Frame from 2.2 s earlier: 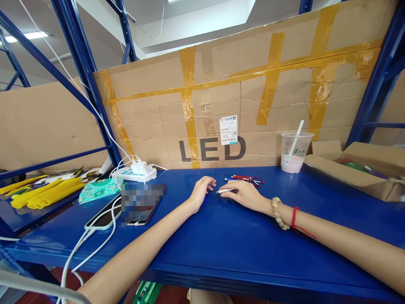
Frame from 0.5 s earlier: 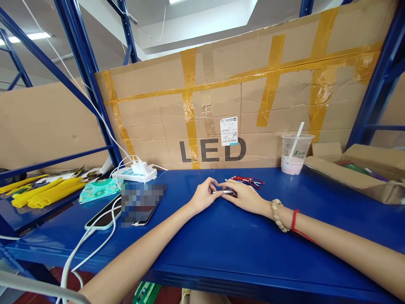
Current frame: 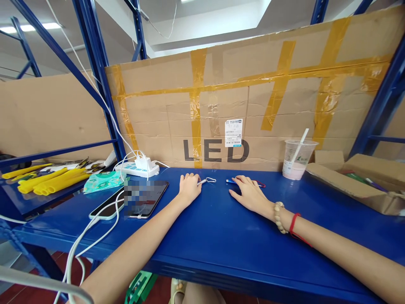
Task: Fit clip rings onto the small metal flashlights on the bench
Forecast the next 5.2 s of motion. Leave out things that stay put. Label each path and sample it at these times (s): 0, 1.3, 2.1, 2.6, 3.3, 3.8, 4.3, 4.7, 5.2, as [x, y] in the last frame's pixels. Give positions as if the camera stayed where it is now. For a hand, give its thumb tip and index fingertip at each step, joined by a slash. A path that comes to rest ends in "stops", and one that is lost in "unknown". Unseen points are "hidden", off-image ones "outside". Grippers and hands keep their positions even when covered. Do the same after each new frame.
silver pen-shaped flashlight: [202, 182] [193, 180] stops
blue pen-shaped flashlight: [233, 182] [226, 189] [226, 192] [227, 192] [225, 189] [227, 192] stops
left hand: [200, 182]/[200, 182] [221, 188]/[215, 195] [220, 186]/[213, 196] [220, 187]/[213, 197] [221, 190]/[219, 193] [221, 188]/[220, 190] [221, 189]/[220, 190] [220, 190]/[219, 193] [220, 190]/[219, 193]
right hand: [231, 189]/[231, 180] [226, 189]/[219, 189] [223, 194]/[220, 191] [224, 192]/[223, 194] [225, 190]/[225, 192] [223, 194]/[225, 193] [222, 195]/[225, 196] stops

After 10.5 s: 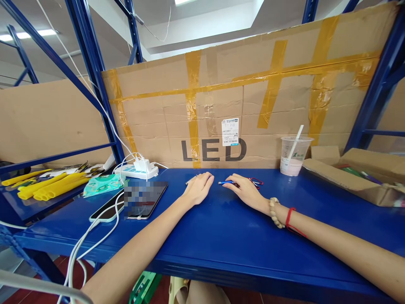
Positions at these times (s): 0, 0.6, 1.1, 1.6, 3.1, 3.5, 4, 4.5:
left hand: [212, 176]/[213, 181] [207, 171]/[206, 178] [206, 171]/[205, 179] unknown

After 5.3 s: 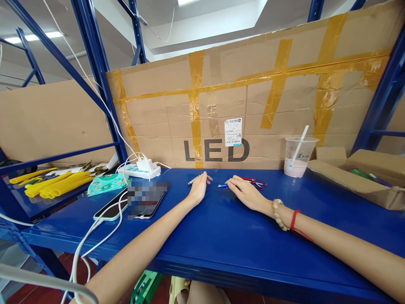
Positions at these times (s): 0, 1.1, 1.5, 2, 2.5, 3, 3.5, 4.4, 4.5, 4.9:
blue pen-shaped flashlight: [227, 186] [229, 185] [229, 187] [229, 186] [229, 185] [229, 186] [227, 188] [204, 180] [203, 180] [201, 180]
red pen-shaped flashlight: hidden hidden hidden hidden hidden hidden hidden [238, 179] [235, 181] [232, 185]
left hand: [204, 171]/[212, 181] [206, 172]/[213, 182] [206, 172]/[213, 182] [206, 172]/[213, 182] [206, 172]/[213, 182] [209, 174]/[214, 183] [221, 191]/[220, 186] [203, 187]/[198, 185] [201, 186]/[195, 183] [199, 182]/[194, 177]
right hand: [227, 183]/[228, 191] [224, 186]/[228, 190] [224, 190]/[228, 190] [224, 188]/[229, 190] [224, 188]/[226, 188] [224, 189]/[225, 188] [227, 191]/[221, 188] [230, 189]/[234, 180] [231, 189]/[231, 181] [232, 189]/[228, 185]

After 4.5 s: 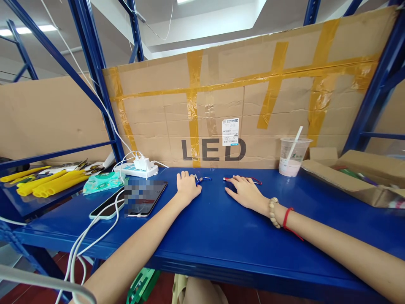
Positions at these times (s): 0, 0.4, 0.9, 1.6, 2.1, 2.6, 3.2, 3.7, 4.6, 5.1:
blue pen-shaped flashlight: [200, 179] [198, 179] [199, 180] [200, 180] [196, 179] [199, 177] [191, 180] stops
red pen-shaped flashlight: [232, 180] [229, 184] [228, 184] [228, 185] [226, 186] [227, 181] [224, 187] [226, 188] stops
left hand: [198, 185]/[192, 181] [196, 180]/[192, 176] [198, 184]/[199, 181] [198, 184]/[200, 181] [196, 180]/[194, 179] [201, 178]/[203, 176] [217, 185]/[214, 188] [219, 186]/[216, 190] [213, 179]/[212, 184] [213, 179]/[213, 184]
right hand: [227, 187]/[227, 180] [228, 187]/[225, 184] [229, 188]/[224, 187] [229, 188]/[224, 187] [228, 188]/[225, 184] [228, 184]/[225, 179] [224, 190]/[219, 188] [221, 187]/[223, 193] [221, 189]/[222, 189] [221, 188]/[222, 190]

